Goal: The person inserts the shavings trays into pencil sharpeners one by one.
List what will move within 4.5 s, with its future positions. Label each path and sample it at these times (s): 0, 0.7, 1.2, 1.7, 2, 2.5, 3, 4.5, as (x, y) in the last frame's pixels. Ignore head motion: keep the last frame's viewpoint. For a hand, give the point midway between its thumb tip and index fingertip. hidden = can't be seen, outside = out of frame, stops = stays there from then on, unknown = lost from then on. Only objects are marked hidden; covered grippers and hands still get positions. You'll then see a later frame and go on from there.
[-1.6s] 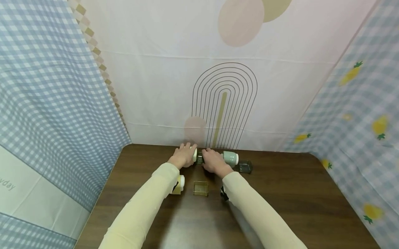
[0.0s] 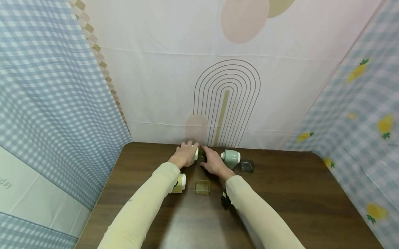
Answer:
left hand: (198, 152) (198, 152) (198, 152) (198, 152) (198, 152) (197, 152) (198, 152) (203, 144)
right hand: (202, 154) (200, 154) (201, 154) (199, 153) (198, 153) (197, 152) (197, 152) (209, 146)

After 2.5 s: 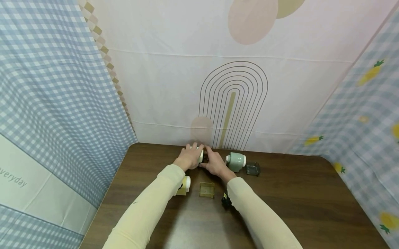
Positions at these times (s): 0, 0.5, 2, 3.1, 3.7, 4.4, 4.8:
left hand: (202, 154) (203, 154) (208, 146) unknown
right hand: (202, 154) (202, 154) (214, 148) (234, 146) (242, 150) (253, 163) (255, 167)

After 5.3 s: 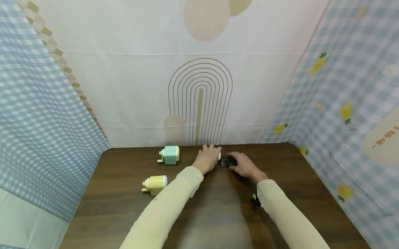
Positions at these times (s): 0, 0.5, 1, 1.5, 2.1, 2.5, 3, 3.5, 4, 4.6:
right hand: (229, 160) (224, 160) (221, 159) (222, 159) (219, 158) (219, 156) stops

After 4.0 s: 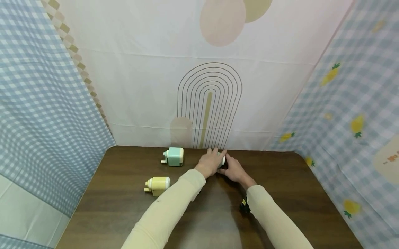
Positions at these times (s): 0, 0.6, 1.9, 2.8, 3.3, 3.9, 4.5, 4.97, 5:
left hand: (223, 159) (222, 156) (198, 156) (183, 166) (178, 173) (177, 178) (175, 183) (171, 186) (171, 186)
right hand: (220, 161) (221, 158) (214, 154) (202, 164) (194, 175) (188, 184) (188, 188) stops

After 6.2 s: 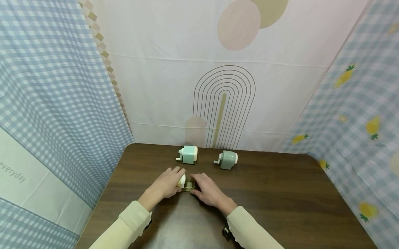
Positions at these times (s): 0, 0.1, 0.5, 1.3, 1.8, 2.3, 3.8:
right hand: (191, 182) (191, 182) (189, 183) (187, 179) (186, 179) (185, 179) (181, 178)

